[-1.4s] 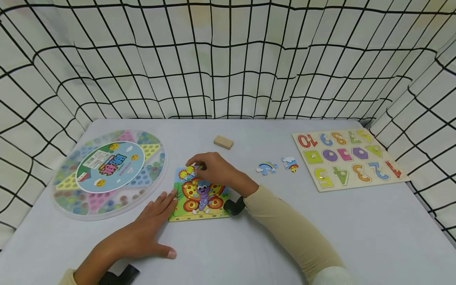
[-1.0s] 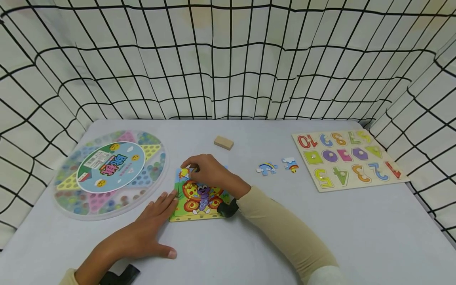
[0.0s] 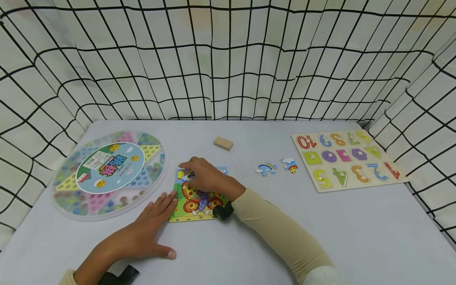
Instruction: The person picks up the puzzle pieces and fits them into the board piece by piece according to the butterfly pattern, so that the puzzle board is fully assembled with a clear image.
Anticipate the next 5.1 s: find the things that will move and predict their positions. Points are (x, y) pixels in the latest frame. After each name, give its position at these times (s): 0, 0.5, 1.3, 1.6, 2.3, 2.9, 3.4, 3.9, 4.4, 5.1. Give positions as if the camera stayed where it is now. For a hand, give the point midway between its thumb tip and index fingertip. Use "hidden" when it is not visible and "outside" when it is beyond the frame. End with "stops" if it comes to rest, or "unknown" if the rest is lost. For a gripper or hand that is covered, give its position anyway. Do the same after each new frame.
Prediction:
right hand: (175, 176) (177, 177) (178, 174) (185, 165) (215, 159) (240, 156) (253, 159) (257, 161) (258, 162) (255, 166)

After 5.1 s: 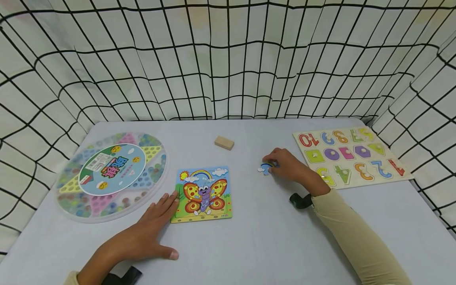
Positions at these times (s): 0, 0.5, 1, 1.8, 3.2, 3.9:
blue rainbow puzzle piece: (266, 168) (267, 168) (261, 166) (249, 163) (227, 166) (211, 173)
right hand: (257, 165) (260, 163) (254, 159) (244, 157) (222, 160) (205, 167)

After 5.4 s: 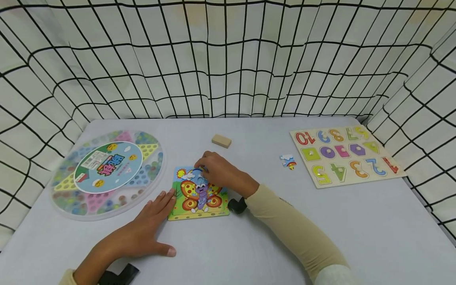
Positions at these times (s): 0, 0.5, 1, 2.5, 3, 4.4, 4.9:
cloud and wing-tip puzzle piece: (289, 162) (289, 162) (289, 162) (289, 162) (289, 162) (288, 167) (280, 166)
right hand: (190, 171) (189, 173) (191, 173) (257, 154) (273, 158) (277, 162) (270, 161)

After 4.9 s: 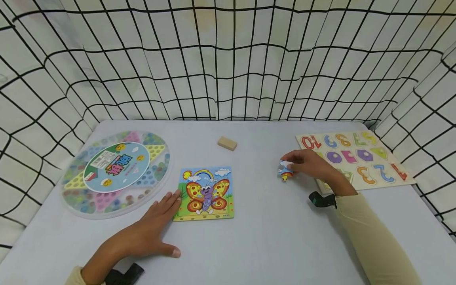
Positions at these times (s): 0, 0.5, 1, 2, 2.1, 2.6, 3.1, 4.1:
cloud and wing-tip puzzle piece: (286, 170) (269, 169) (252, 172) (228, 174) (226, 174) stops
right hand: (276, 164) (260, 162) (243, 165) (218, 169) (216, 169) (212, 170) (211, 171) (209, 176)

